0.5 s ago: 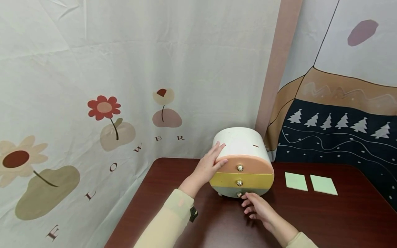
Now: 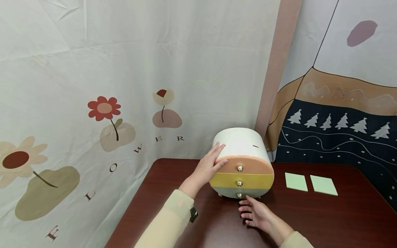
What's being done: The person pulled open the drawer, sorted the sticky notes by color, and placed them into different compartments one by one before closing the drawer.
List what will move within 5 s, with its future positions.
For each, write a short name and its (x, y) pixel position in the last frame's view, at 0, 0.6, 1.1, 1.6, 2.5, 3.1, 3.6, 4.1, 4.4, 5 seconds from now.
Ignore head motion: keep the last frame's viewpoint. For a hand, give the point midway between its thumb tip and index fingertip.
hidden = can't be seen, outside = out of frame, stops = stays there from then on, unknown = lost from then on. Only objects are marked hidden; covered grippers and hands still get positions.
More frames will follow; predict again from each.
pale green drawer with gold knob: (241, 193) (241, 193) (241, 192) (241, 193) (241, 194) (241, 194) (241, 194) (241, 195) (241, 197) (242, 201)
right hand: (237, 201) (231, 195) (232, 196) (232, 196) (233, 197) (233, 198) (232, 197) (232, 198) (232, 202) (234, 209)

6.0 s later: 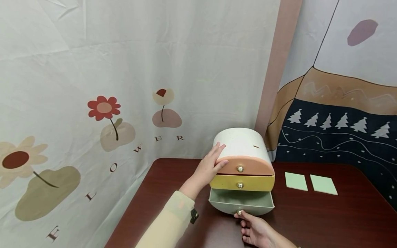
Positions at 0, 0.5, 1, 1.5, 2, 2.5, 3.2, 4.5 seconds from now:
right hand: (232, 214) (233, 217) (234, 219) (234, 219) (243, 227) (273, 220) (286, 196) (293, 178)

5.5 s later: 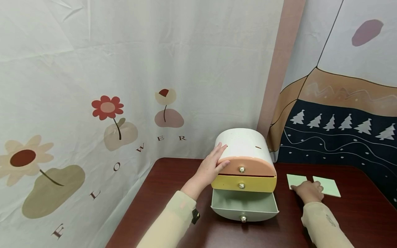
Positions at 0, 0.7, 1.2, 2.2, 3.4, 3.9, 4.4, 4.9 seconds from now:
light green sticky note pad: (297, 181) (295, 181) (294, 181) (293, 183) (293, 185) (292, 187) (291, 190) (289, 195)
right hand: (296, 189) (297, 186) (298, 179) (293, 183) (294, 190) (294, 194) (293, 199) (290, 200)

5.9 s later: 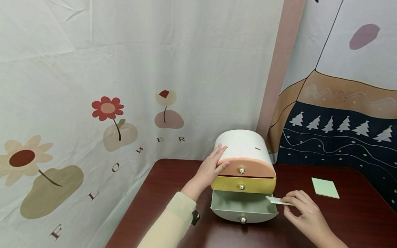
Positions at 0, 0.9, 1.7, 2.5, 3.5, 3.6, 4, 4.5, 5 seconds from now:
light green sticky note pad: (278, 201) (256, 204) (253, 202) (253, 203) (242, 203) stops
right hand: (279, 206) (257, 209) (252, 205) (252, 206) (255, 204) (257, 203) (266, 203) (287, 199) (305, 188)

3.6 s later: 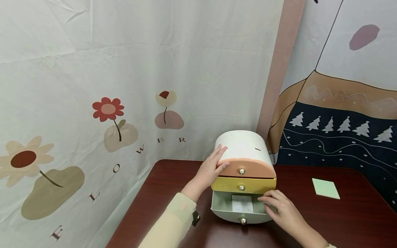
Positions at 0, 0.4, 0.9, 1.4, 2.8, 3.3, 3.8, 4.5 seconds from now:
right hand: (257, 204) (267, 203) (287, 199) (305, 189) (324, 192) (325, 194) (325, 199) (326, 196)

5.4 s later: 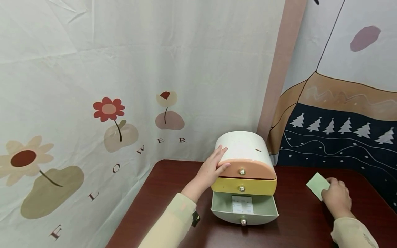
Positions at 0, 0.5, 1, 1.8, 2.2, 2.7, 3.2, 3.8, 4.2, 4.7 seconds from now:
light green sticky note pad: (318, 185) (316, 185) (313, 185) (308, 187) (307, 185) (306, 186) (303, 186) (297, 190) (291, 193) (281, 199)
right hand: (324, 186) (320, 185) (314, 187) (307, 191) (307, 189) (307, 190) (305, 190) (299, 194) (294, 197) (283, 203)

